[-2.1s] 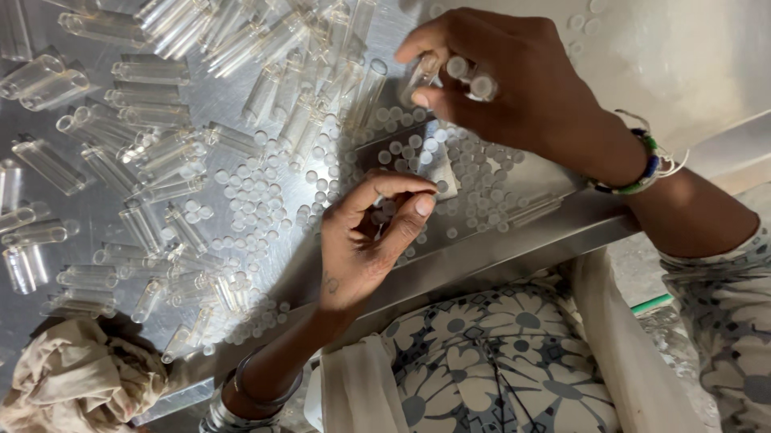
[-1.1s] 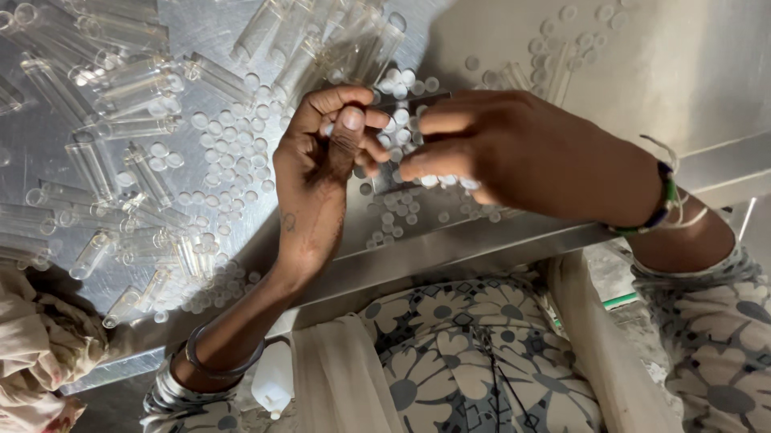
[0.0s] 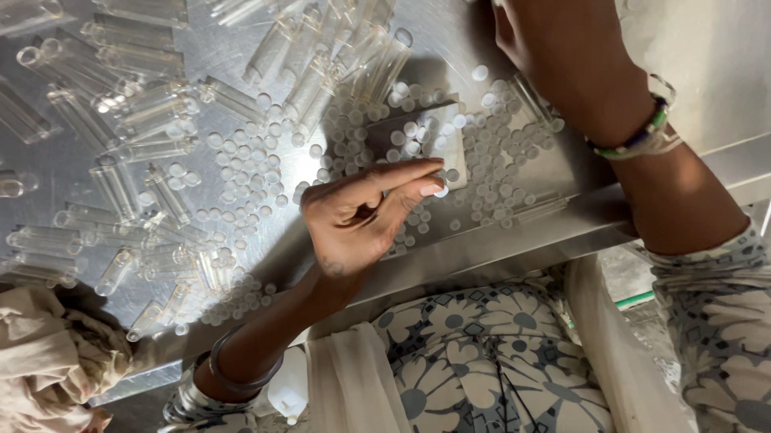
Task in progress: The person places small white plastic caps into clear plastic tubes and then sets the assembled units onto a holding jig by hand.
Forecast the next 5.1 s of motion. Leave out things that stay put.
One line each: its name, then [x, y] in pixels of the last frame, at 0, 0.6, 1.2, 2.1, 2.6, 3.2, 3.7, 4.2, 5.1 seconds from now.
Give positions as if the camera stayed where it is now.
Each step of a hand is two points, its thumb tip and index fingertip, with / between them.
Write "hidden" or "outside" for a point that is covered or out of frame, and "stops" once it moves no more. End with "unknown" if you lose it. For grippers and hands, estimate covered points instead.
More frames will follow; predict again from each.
bunch of capped clear tubes: hidden [543, 96] [466, 212] [542, 65] [545, 83] [547, 102] [527, 228] [448, 199] hidden
clear plastic tube: hidden [454, 135] [429, 195] hidden hidden hidden hidden hidden hidden
clear plastic tube: hidden hidden hidden hidden hidden [448, 106] [484, 219] hidden hidden
left hand: [423, 183]/[428, 161] [449, 209]/[431, 207] [428, 196]/[425, 176] [376, 148]/[387, 123] [400, 164]/[411, 127] [438, 191]/[421, 137] [324, 177]/[299, 133] [315, 208]/[324, 149] [362, 197]/[405, 156]

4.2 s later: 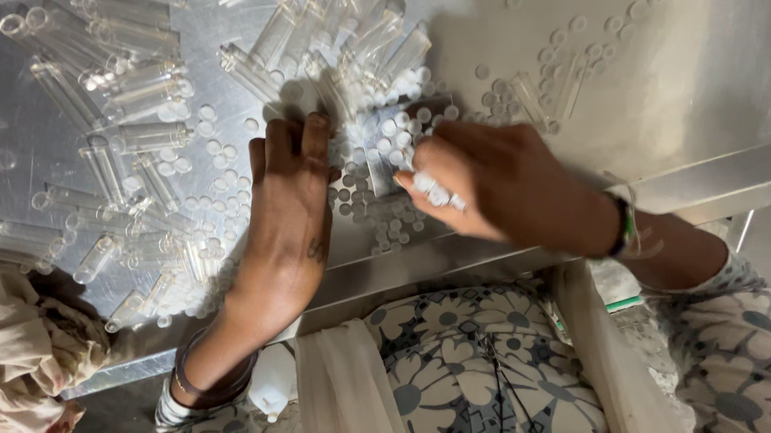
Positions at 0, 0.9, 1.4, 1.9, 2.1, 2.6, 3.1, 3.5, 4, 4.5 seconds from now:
bunch of capped clear tubes: hidden hidden hidden hidden hidden hidden [474, 21] [449, 36] [519, 63] [535, 78]
clear plastic tube: hidden hidden [407, 16] [467, 163] [442, 177] [396, 169] hidden hidden hidden hidden
clear plastic tube: hidden hidden hidden hidden hidden hidden hidden [406, 32] [452, 57] [461, 91]
small white plastic cap: hidden hidden [423, 168] [436, 177] [441, 180] hidden hidden hidden hidden hidden
left hand: [301, 200]/[316, 137] [350, 190]/[397, 148] [389, 181]/[415, 148] [385, 206]/[423, 187] [415, 195]/[417, 166] [353, 229]/[413, 188] [409, 264]/[444, 236] [455, 231]/[457, 220] [415, 177]/[422, 166] [423, 178]/[416, 138]
right hand: [411, 196]/[424, 166] outside [437, 26]/[436, 7] [507, 158]/[509, 139] [466, 203]/[468, 184] [418, 185]/[402, 163] [452, 32]/[453, 24] [444, 48]/[441, 26] [478, 62]/[481, 42] [485, 91]/[494, 70]

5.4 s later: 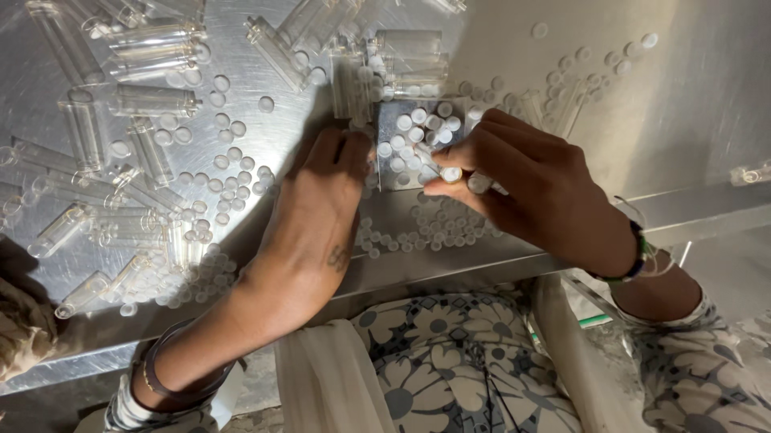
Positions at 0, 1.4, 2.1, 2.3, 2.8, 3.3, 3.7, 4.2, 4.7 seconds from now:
bunch of capped clear tubes: [477, 183] [563, 203] [467, 178] [484, 178] [478, 175] [473, 79] [518, 92] [463, 205] [514, 179]
clear plastic tube: hidden [488, 175] [440, 169] hidden hidden hidden hidden hidden hidden
left hand: [318, 210]/[352, 185] [441, 193]/[424, 145] [334, 197]/[346, 173] [341, 222]/[361, 225] [328, 185]/[374, 147] [422, 177]/[432, 156] [431, 199]/[431, 178] [376, 212]/[385, 201] [437, 255]/[477, 233]
right hand: [430, 197]/[442, 163] [476, 196]/[503, 165] [458, 162]/[427, 159] [443, 171]/[435, 167] [437, 174]/[437, 171] [472, 73]/[471, 55] [475, 93]/[483, 49] [467, 179]/[438, 174] [461, 196]/[480, 183]

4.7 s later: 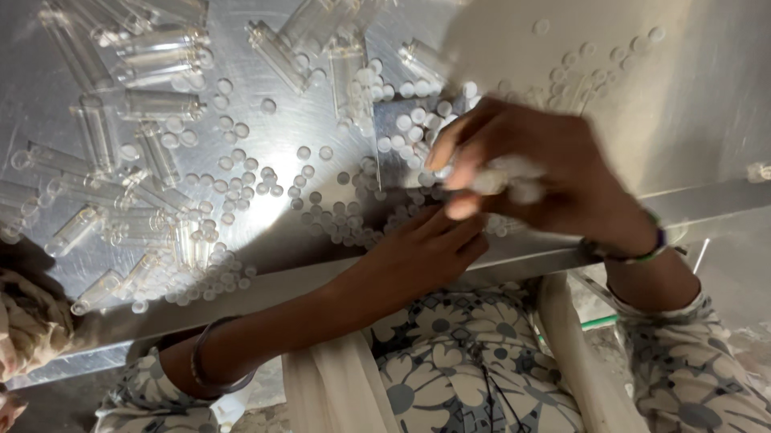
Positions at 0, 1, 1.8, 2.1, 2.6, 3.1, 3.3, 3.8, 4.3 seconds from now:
bunch of capped clear tubes: [506, 179] [474, 70] [438, 189] [442, 175] [536, 96] [461, 22] [467, 56] [486, 60] [563, 158]
clear plastic tube: hidden hidden hidden hidden hidden hidden [429, 29] [455, 59] [488, 156]
left hand: [441, 258]/[479, 235] [423, 176]/[429, 162] [429, 226]/[414, 169] [425, 269]/[455, 252] [429, 254]/[455, 230] [449, 233]/[442, 218] [440, 204]/[431, 201] [437, 192]/[430, 185] [439, 233]/[426, 251]
right hand: [457, 197]/[472, 184] [439, 80]/[445, 48] [421, 189]/[441, 159] [410, 172]/[434, 151] [447, 89]/[467, 79] [444, 20]/outside [434, 61]/[462, 17] [449, 76]/[469, 43] [483, 167]/[500, 132]

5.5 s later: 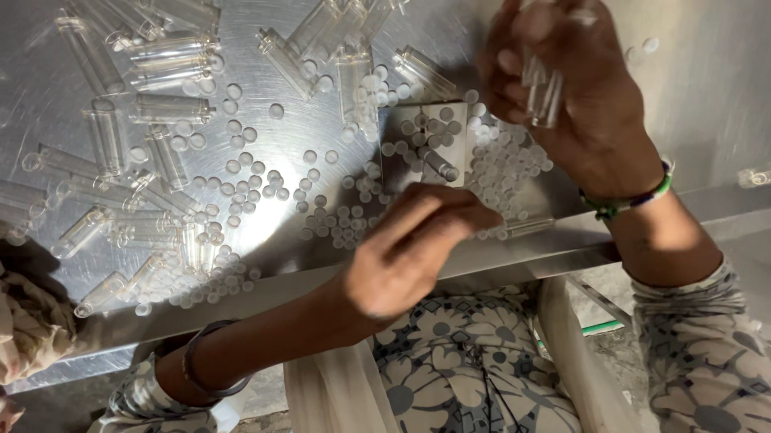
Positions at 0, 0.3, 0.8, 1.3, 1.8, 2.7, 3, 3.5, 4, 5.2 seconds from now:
bunch of capped clear tubes: [545, 66] [454, 78] [538, 86] [463, 221] [455, 200] hidden hidden hidden hidden hidden
clear plastic tube: [424, 72] [428, 71] [476, 81] hidden hidden hidden hidden hidden hidden hidden
clear plastic tube: hidden hidden hidden hidden hidden hidden [476, 50] [469, 57] [479, 73] [480, 74]
left hand: [441, 237]/[463, 219] [453, 188]/[451, 161] [455, 180]/[410, 97] [472, 261]/[492, 246] [450, 256]/[493, 233] [465, 240]/[479, 227] [444, 211]/[440, 191] [425, 166]/[428, 149] [436, 176]/[441, 166] [435, 177]/[423, 111]
right hand: [525, 33]/[516, 41] [415, 85]/[444, 52] [485, 94]/[504, 61] [433, 211]/[459, 195] [430, 166]/[447, 167] outside [483, 51]/[476, 30] [474, 54]/[465, 41] [457, 83]/[464, 69] [456, 82]/[465, 59]

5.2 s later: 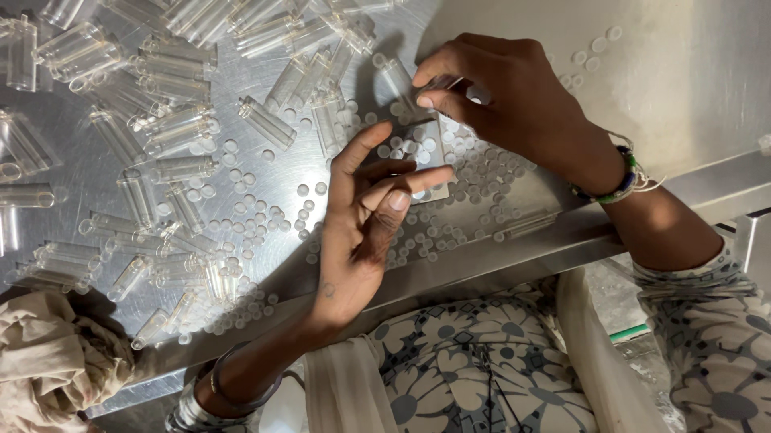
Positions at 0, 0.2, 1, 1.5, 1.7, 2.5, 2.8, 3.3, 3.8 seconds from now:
clear plastic tube: [443, 88] [447, 83] [443, 74] hidden hidden hidden [522, 136] hidden hidden
clear plastic tube: [399, 87] [399, 87] [399, 87] [399, 87] [399, 87] [436, 69] [481, 116] [423, 187] [421, 204]
left hand: [401, 192]/[388, 133] [405, 183]/[397, 134] [419, 177]/[373, 113] [408, 288]/[453, 263] [433, 270]/[459, 244] [377, 203]/[355, 178] [412, 208]/[369, 171] [414, 199]/[343, 156] [380, 286]/[399, 247]
right hand: [422, 99]/[426, 77] [423, 97]/[435, 81] [429, 82]/[431, 68] [429, 245]/[418, 200] [454, 174]/[449, 154] [442, 104]/[436, 55] [462, 133]/[467, 102] [450, 234]/[430, 200] [421, 216]/[399, 189]

